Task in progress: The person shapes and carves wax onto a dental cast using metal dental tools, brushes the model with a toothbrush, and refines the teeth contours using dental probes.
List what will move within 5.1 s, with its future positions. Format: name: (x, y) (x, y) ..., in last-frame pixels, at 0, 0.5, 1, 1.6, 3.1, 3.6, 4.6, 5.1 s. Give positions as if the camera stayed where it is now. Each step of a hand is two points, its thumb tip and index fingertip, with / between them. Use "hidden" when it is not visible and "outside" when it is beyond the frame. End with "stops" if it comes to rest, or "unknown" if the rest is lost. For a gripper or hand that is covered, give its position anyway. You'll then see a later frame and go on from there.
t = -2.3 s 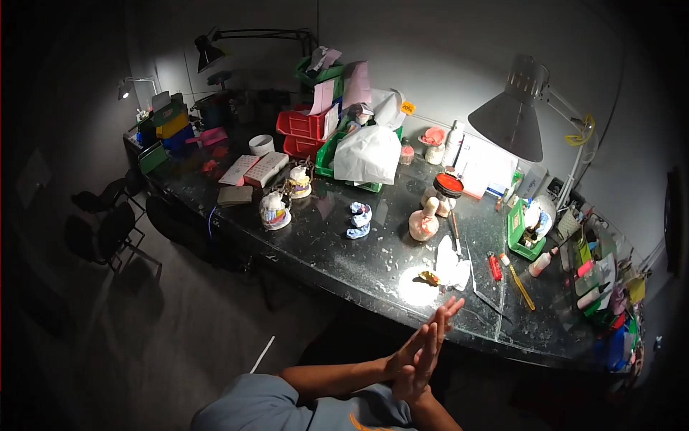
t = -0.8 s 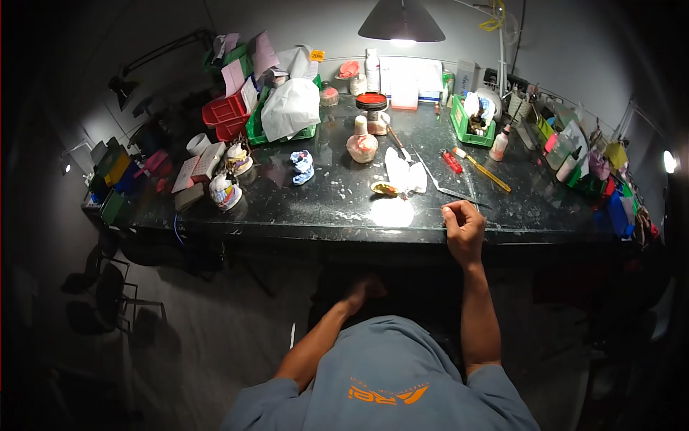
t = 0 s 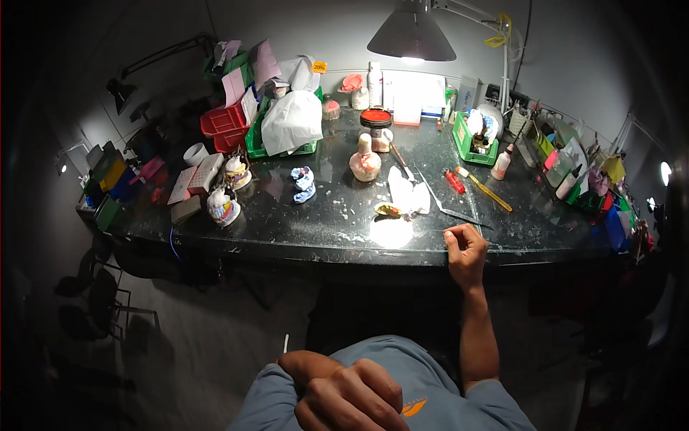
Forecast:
flat metal wax carver: (465, 218) (465, 218) (465, 218) (465, 217) (516, 216) (510, 220) stops
left hand: outside (422, 422)/(425, 419) (368, 232)/(357, 237) (372, 237)/(365, 237) stops
right hand: (450, 232)/(449, 235) (448, 233)/(448, 235) (452, 233)/(452, 231) (474, 220)/(474, 217) (512, 213)/(511, 217) (503, 215)/(507, 219) stops

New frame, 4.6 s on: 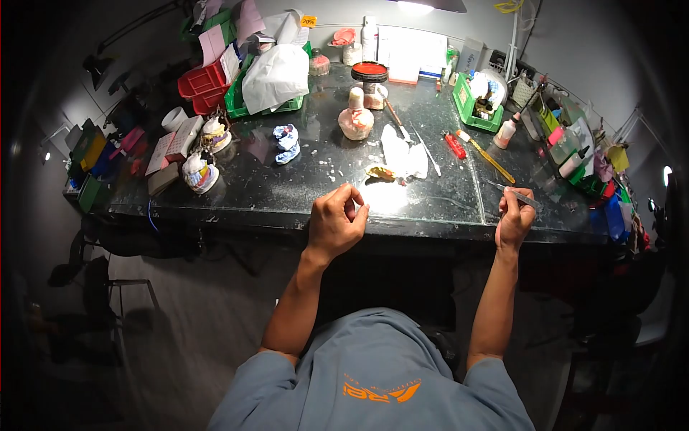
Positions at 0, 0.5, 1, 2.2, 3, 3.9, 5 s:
flat metal wax carver: (516, 195) (515, 194) (515, 194) (515, 195) (516, 195) (519, 206) (419, 185)
right hand: (508, 187)/(510, 192) (508, 188)/(510, 192) (507, 188)/(511, 194) (507, 188)/(510, 194) (507, 188)/(511, 194) (515, 193)/(508, 194) (416, 188)/(417, 183)

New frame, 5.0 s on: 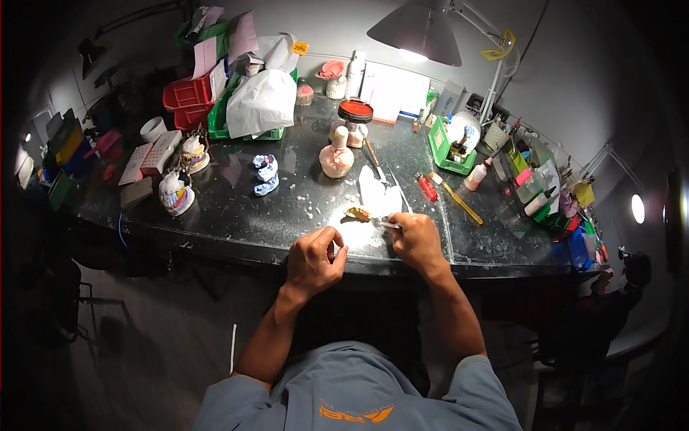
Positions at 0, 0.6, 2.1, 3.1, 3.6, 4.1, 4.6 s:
flat metal wax carver: (394, 226) hidden (418, 188) stops
left hand: (343, 246)/(336, 245) (345, 243)/(337, 237) (367, 217)/(357, 198) (367, 221)/(364, 197) stops
right hand: (391, 229)/(391, 224) (444, 171)/(427, 181) (406, 182)/(406, 179) stops

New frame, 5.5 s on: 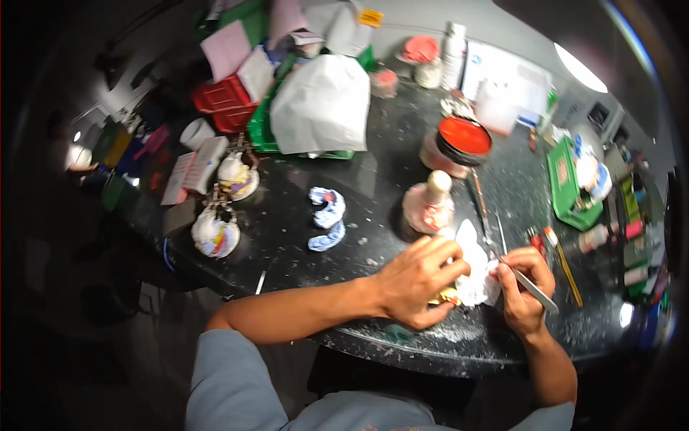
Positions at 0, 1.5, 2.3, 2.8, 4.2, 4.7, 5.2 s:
flat metal wax carver: (525, 281) (520, 290) (507, 317) (503, 320) stops
small yellow dental cast with wax: (445, 296) (444, 297) (455, 284) stops
left hand: (450, 303)/(466, 273) (443, 301)/(452, 284) (452, 289)/(464, 275) stops
right hand: (503, 265)/(507, 265) (495, 274)/(496, 270) (477, 299)/(488, 303) (473, 303)/(483, 306) stops

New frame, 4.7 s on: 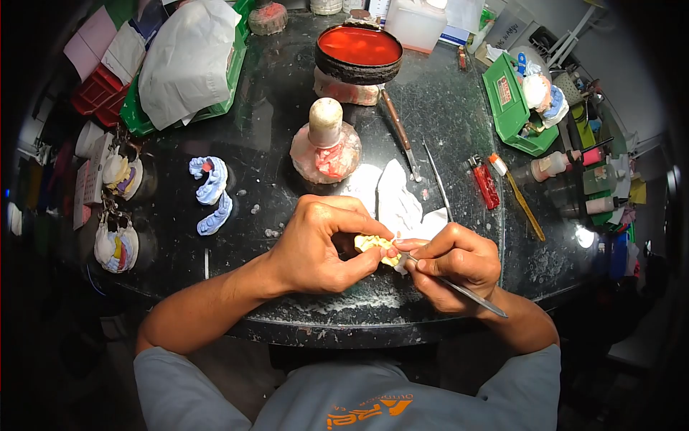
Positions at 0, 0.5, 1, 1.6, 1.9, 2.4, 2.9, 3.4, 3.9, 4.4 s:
flat metal wax carver: (452, 284) (452, 285) (453, 287) (453, 289) (455, 289) (463, 275) (466, 284) (447, 300) (462, 289) (467, 296)
small yellow dental cast with wax: (378, 249) (378, 249) (378, 251) (378, 251) (378, 251) (379, 239) (378, 233) (380, 237) (394, 235) (403, 250)
left hand: (374, 252)/(389, 235) (372, 253)/(389, 237) (373, 254)/(390, 238) (373, 255)/(390, 238) (375, 255)/(392, 238) (378, 242)/(388, 230) (380, 236)/(373, 227) (378, 242)/(370, 231) (384, 241)/(374, 233) (393, 263)/(403, 216)
right hand: (409, 265)/(418, 269) (408, 266)/(420, 271) (409, 268)/(420, 273) (409, 269)/(421, 273) (411, 268)/(422, 275) (421, 250)/(435, 255) (423, 257)/(438, 262) (410, 275)/(423, 278) (422, 258)/(433, 260) (424, 269)/(437, 270)

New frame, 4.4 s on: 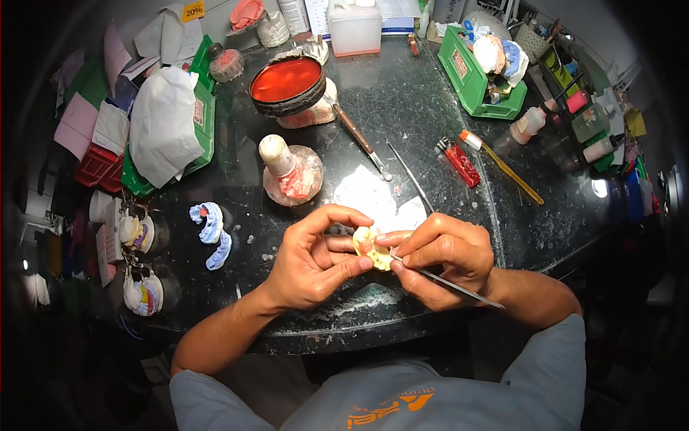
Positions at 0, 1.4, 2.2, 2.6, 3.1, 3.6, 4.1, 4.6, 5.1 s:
flat metal wax carver: (445, 281) (431, 284) (433, 284) (430, 285) (432, 286) (432, 285) (441, 277) (437, 278) (446, 276)
left hand: (368, 263)/(367, 217) (369, 262)/(354, 236) (370, 262)/(354, 239) (369, 263)/(356, 239) (369, 261)/(358, 240) (369, 261)/(357, 240) (367, 262)/(351, 231) (364, 257)/(345, 230) (364, 253)/(351, 226)

